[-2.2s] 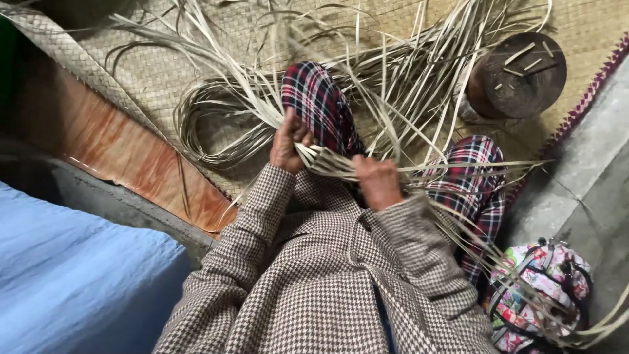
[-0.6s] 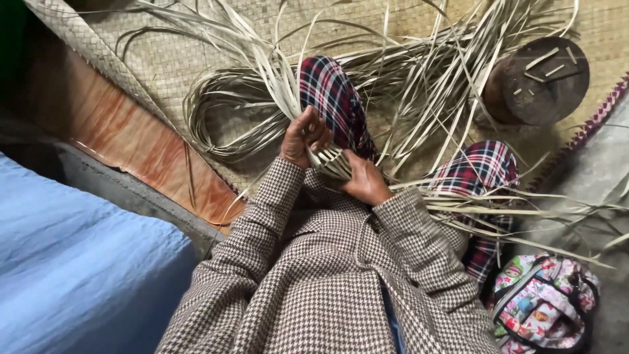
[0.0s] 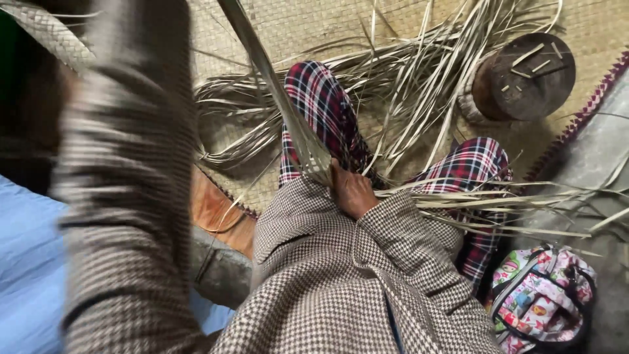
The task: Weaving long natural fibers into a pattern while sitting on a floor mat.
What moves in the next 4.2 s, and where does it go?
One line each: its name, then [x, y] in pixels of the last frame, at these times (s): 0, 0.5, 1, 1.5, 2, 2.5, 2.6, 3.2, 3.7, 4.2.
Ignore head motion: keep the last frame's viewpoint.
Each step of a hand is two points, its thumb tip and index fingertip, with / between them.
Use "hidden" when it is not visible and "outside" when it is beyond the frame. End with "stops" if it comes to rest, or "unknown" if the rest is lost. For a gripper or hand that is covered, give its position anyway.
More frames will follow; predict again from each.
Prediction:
partly woven bundle of pale fiber strips: [318, 165] [322, 148] [326, 145] [324, 144] [321, 140] stops
right hand: [336, 188]/[334, 159] [344, 166]/[341, 145] [338, 164]/[339, 147] [332, 161]/[334, 155] [323, 152]/[330, 137] [327, 155]/[332, 151] [323, 159]/[328, 155] [329, 153]/[334, 155] [326, 157]/[332, 161] [337, 163]/[343, 165]

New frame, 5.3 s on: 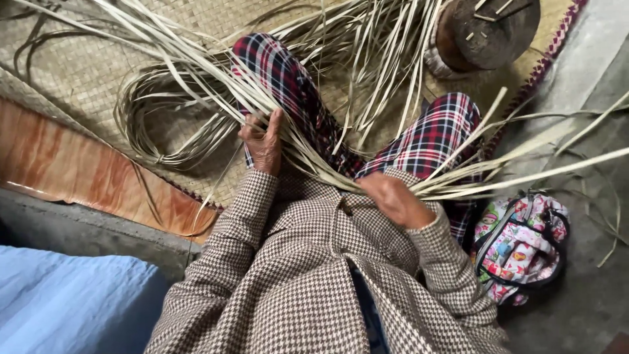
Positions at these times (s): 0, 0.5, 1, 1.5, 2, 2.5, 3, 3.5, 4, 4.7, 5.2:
single long pale fiber strip: hidden hidden hidden hidden hidden [365, 116] [378, 100] [332, 163] [304, 160] [364, 142] [308, 138]
left hand: [282, 110]/[276, 115] [280, 114]/[274, 121] [281, 116]/[275, 125] [282, 115]/[276, 122] [283, 117]/[276, 124] [284, 117]/[276, 124] [283, 121]/[276, 127] [298, 151]/[302, 132] [284, 141]/[292, 139] [313, 166]/[314, 172] [80, 158]/[84, 181]
right hand: [372, 189]/[360, 185] [359, 130]/[352, 113] [365, 132]/[361, 121] [368, 126]/[362, 107] [368, 126]/[364, 118] [361, 123]/[361, 118] [377, 101]/[376, 105] [320, 156]/[321, 164] [313, 161]/[316, 168] [441, 106]/[446, 107] [505, 97]/[503, 99]

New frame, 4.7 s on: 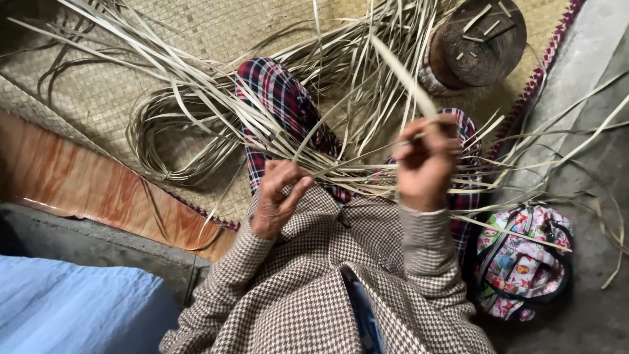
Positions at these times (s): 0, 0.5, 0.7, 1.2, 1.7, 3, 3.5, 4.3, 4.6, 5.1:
partly woven bundle of pale fiber strips: [286, 148] [286, 148] [286, 148] [286, 148] [286, 148] [277, 133] stops
single long pale fiber strip: [359, 155] [305, 152] [293, 151] [291, 144] [287, 149] [269, 140] [271, 146] [273, 149] [269, 159] [270, 151]
left hand: [310, 178]/[311, 184] [92, 172]/[94, 193] [74, 178]/[79, 213] [101, 175]/[94, 176] [290, 163]/[286, 153] [267, 148]/[266, 140] [271, 144]/[268, 142] [276, 139]/[265, 145] [275, 137]/[265, 142] [267, 150]/[261, 144]
right hand: [432, 121]/[436, 121] [497, 111]/[495, 113] [483, 104]/[482, 106] [374, 114]/[374, 109] [294, 151]/[297, 146] [284, 131]/[286, 131] [286, 145]/[286, 144] [283, 150]/[287, 151] [283, 164]/[285, 164] [288, 153]/[289, 151]

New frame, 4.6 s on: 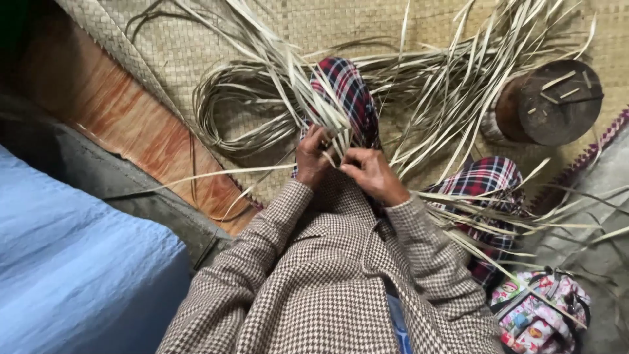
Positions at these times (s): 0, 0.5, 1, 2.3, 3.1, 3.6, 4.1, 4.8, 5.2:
partly woven bundle of pale fiber strips: [339, 140] [340, 141] [337, 135] [334, 129] [338, 130] [342, 131] [339, 130] [336, 129] [333, 128]
single long pale fiber strip: [330, 159] [334, 152] [334, 136] [327, 130] [279, 103] [323, 130] [335, 128] stops
left hand: [342, 141]/[332, 143] [334, 151]/[329, 144] [328, 139]/[331, 136] [317, 128]/[324, 127] [219, 92]/[228, 90] [270, 105]/[250, 88] [332, 132]/[323, 134] [327, 134]/[322, 138] [326, 137]/[323, 136]
right hand: [343, 169]/[344, 169] [348, 160]/[350, 158] [345, 129]/[349, 126] [334, 138]/[336, 138] [348, 139]/[348, 138] [354, 126]/[352, 126] [351, 123]/[354, 120] [346, 125]/[350, 122] [342, 123]/[347, 121]

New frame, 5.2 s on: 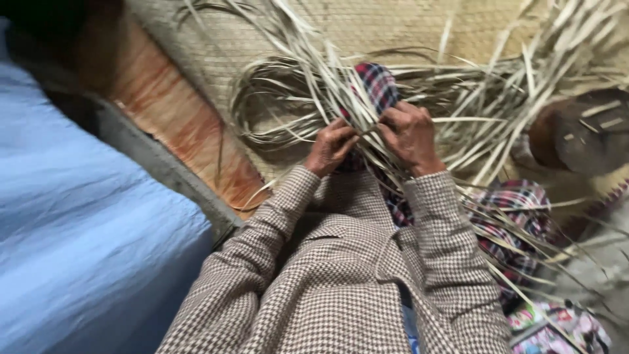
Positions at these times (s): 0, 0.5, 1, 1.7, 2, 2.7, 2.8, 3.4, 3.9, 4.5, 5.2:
partly woven bundle of pale fiber strips: [366, 132] [370, 130] [370, 134] [367, 137] [370, 137] [367, 139] [367, 139] [370, 141] [371, 137] [373, 137] [379, 137]
single long pale fiber strip: [365, 133] [369, 132] [369, 132] [383, 130] [383, 133] [381, 141] [381, 142] hidden hidden hidden hidden
left hand: [359, 139]/[356, 138] [363, 139]/[361, 140] [361, 136]/[355, 139] [360, 137]/[356, 139] [360, 140]/[355, 141] [357, 139]/[355, 139] [357, 139]/[356, 140] [362, 137]/[355, 141] [366, 136]/[365, 138] [369, 137]/[365, 140] [375, 146]/[370, 145]

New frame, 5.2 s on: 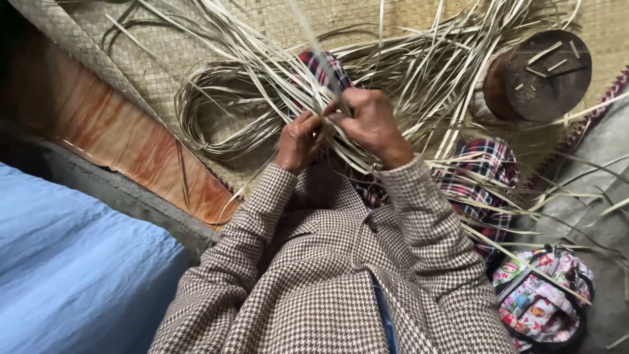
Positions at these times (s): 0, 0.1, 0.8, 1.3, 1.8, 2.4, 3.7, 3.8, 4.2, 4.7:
right hand: [330, 120]/[332, 114] [334, 117]/[340, 117] [324, 135]/[333, 138] [336, 138]/[334, 138] [341, 121]/[345, 113] [336, 107]/[344, 100] [335, 122]/[338, 121] [335, 112]/[340, 111] [328, 109]/[338, 114] [344, 139]/[350, 143]

